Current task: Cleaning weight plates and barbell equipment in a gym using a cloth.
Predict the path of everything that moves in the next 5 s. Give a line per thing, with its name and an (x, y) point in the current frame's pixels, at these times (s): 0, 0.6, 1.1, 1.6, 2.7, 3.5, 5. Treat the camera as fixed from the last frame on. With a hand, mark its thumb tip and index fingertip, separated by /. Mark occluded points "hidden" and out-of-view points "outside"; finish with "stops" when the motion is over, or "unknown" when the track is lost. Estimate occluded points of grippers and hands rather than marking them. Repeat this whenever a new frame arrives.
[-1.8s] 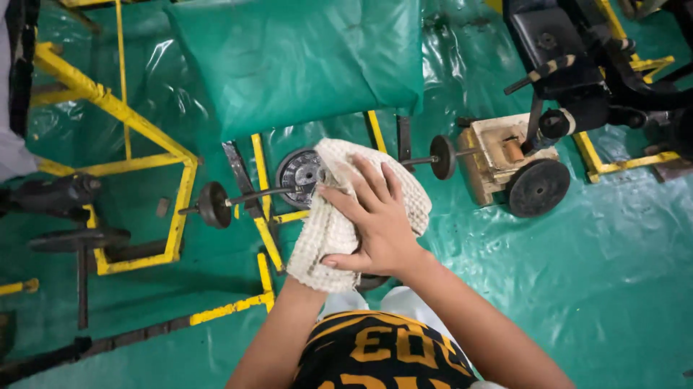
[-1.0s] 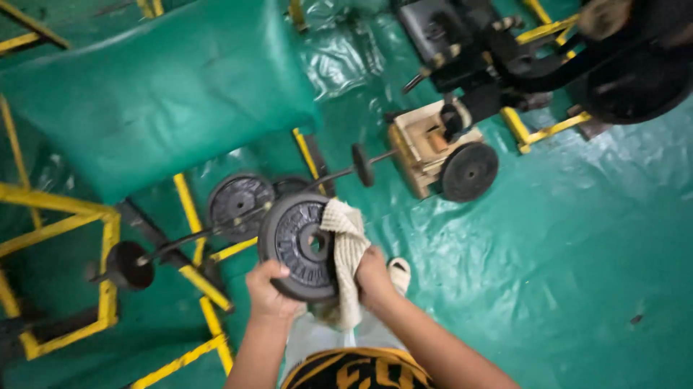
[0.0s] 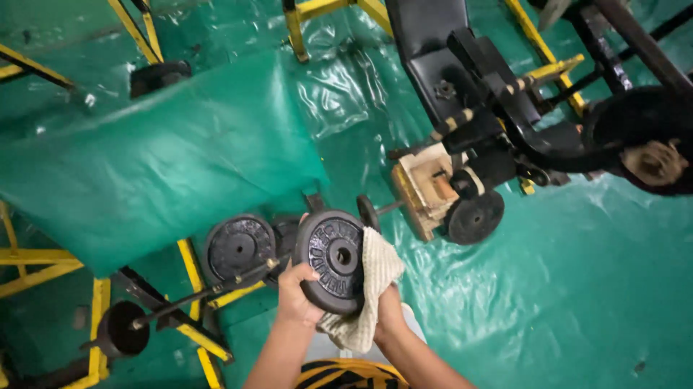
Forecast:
cream knitted cloth: (374, 283) (412, 171) (425, 211) (418, 216) (424, 236) (408, 172) (299, 257)
small black weight plate: (338, 260) (453, 73) (483, 30) (349, 121) (394, 97) hidden (330, 45)
left hand: (315, 274)/(317, 221) (373, 160)/(368, 158) (408, 158)/(399, 159) (344, 167)/(336, 164) (388, 139)/(374, 162) (379, 220)/(380, 221) (279, 248)/(279, 242)
right hand: (374, 262)/(360, 254) (428, 174)/(413, 170) (430, 212)/(425, 208) (428, 216)/(438, 209) (435, 228)/(434, 222) (425, 151)/(426, 164) (291, 248)/(292, 240)

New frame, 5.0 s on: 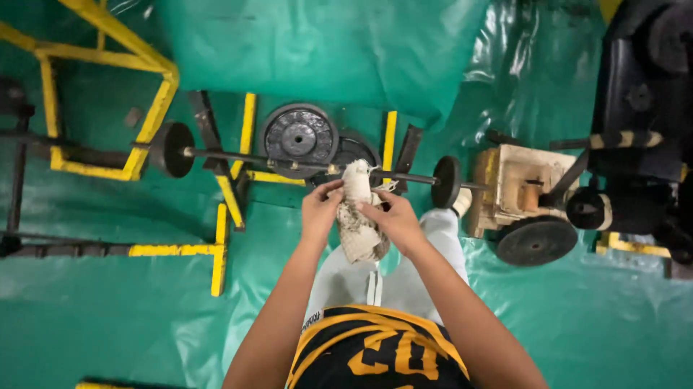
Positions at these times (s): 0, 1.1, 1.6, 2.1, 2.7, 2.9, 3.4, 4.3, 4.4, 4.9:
cream knitted cloth: (358, 213) (325, 247) (236, 250) (226, 201) (202, 172) (217, 160) (211, 149) (206, 148) stops
metal star-shaped spinlock collar: hidden (164, 132) (164, 132) (164, 132) (164, 132) (164, 132) (164, 132) (163, 137) (167, 137) (177, 143)
left hand: (342, 191)/(344, 184) (283, 221)/(286, 215) (139, 229)/(145, 222) (106, 213)/(111, 205) (172, 179)/(177, 179) (191, 170)/(175, 156) (193, 149)/(187, 135) (189, 155)/(188, 133) (164, 126)/(155, 120) (200, 153)/(200, 145)
right hand: (361, 205)/(363, 194) (336, 237)/(339, 214) (240, 226)/(244, 204) (227, 182)/(233, 169) (195, 165)/(208, 150) (197, 168)/(215, 135) (189, 164)/(198, 129) stops

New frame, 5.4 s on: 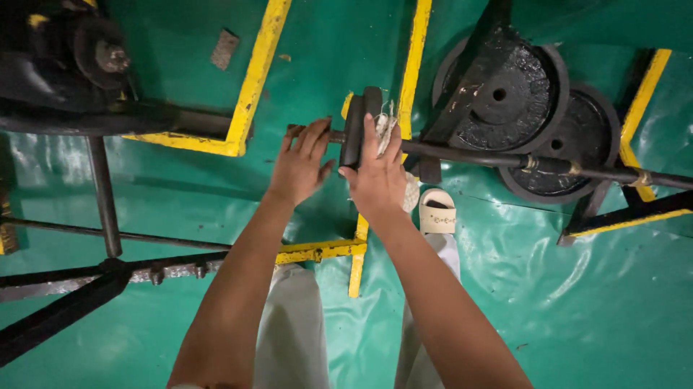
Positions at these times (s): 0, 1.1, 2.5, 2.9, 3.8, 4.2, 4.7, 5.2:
cream knitted cloth: (390, 149) (392, 150) (398, 153) (396, 151) (397, 143) (398, 143) stops
left hand: (331, 160)/(327, 130) (331, 129)/(324, 103) (329, 164)/(348, 116) (327, 132)/(311, 97) (319, 114)/(288, 64) (328, 152)/(329, 97) (325, 160)/(329, 90) (340, 161)/(342, 92)

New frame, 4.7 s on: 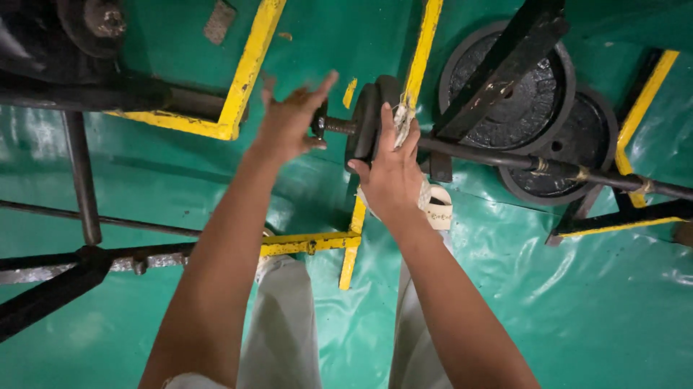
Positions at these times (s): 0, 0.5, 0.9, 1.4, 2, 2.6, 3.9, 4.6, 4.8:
metal star-shaped spinlock collar: (321, 122) (321, 122) (320, 120) (320, 114) (320, 117) (318, 116) (304, 116) (317, 96) (326, 94)
left hand: (323, 150)/(332, 74) (338, 152)/(345, 78) (329, 157)/(345, 78) (298, 70)/(288, 67) (313, 107)/(281, 80) (316, 131)/(296, 78) (304, 74)/(281, 78) (293, 91)/(299, 107) (279, 120)/(275, 116)
right hand: (350, 166)/(390, 103) (353, 165)/(394, 100) (354, 164)/(394, 99) (356, 163)/(398, 99) (356, 162)/(397, 98) (355, 163)/(396, 99) (354, 164)/(396, 98) (359, 160)/(402, 95) (355, 162)/(402, 97)

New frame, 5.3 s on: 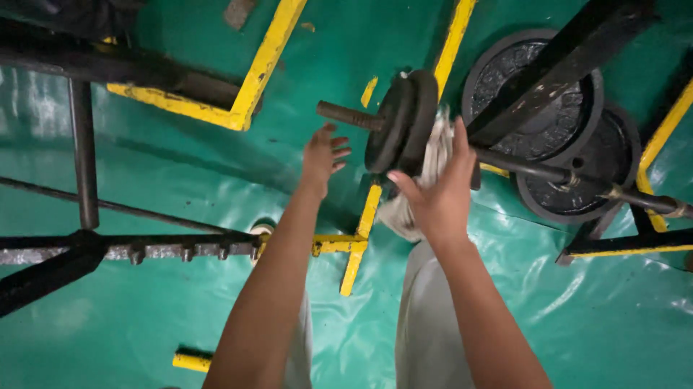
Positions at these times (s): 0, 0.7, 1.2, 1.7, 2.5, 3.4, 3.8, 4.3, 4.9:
cream knitted cloth: (424, 178) (414, 132) (417, 152) (458, 203) hidden hidden hidden hidden hidden
metal star-shaped spinlock collar: (371, 93) (391, 88) (361, 133) (308, 212) hidden hidden hidden hidden hidden
left hand: (332, 127)/(344, 129) (390, 108)/(391, 107) (396, 137)/(393, 132) (282, 187)/(303, 193) unknown
right hand: (393, 176)/(458, 124) (389, 184)/(405, 129) (416, 171)/(425, 118) (506, 207)/(492, 196) unknown

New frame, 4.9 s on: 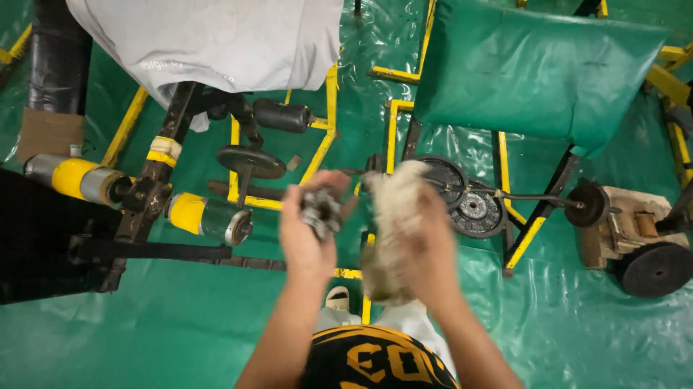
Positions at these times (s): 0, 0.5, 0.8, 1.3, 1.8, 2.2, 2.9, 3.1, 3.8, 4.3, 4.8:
cream knitted cloth: (392, 227) (380, 245) (393, 258) (389, 242) (414, 252) (412, 222) (384, 235) (388, 237) (366, 203) (365, 203) (332, 222)
metal star-shaped spinlock collar: (321, 211) (351, 221) (370, 228) (364, 223) (395, 222) (384, 217) (368, 234) (371, 230) (356, 217) (345, 209) hidden
left hand: (292, 188)/(327, 176) (363, 203)/(384, 206) (362, 195)/(386, 203) (359, 190)/(391, 190) (384, 218)/(386, 209) (372, 207)/(369, 206) (362, 209)/(380, 207) (367, 204)/(388, 204) (345, 194)/(372, 183) (329, 190)/(357, 174) (318, 186)/(345, 157)
right hand: (405, 219)/(414, 197) (372, 266)/(370, 238) (397, 251)/(399, 235) (369, 257)/(384, 228) (418, 225)/(419, 207) (420, 218)/(433, 198) (364, 253)/(382, 220) (370, 254)/(380, 226) (346, 257)/(349, 208) (374, 226)/(371, 204) (328, 245)/(335, 184)

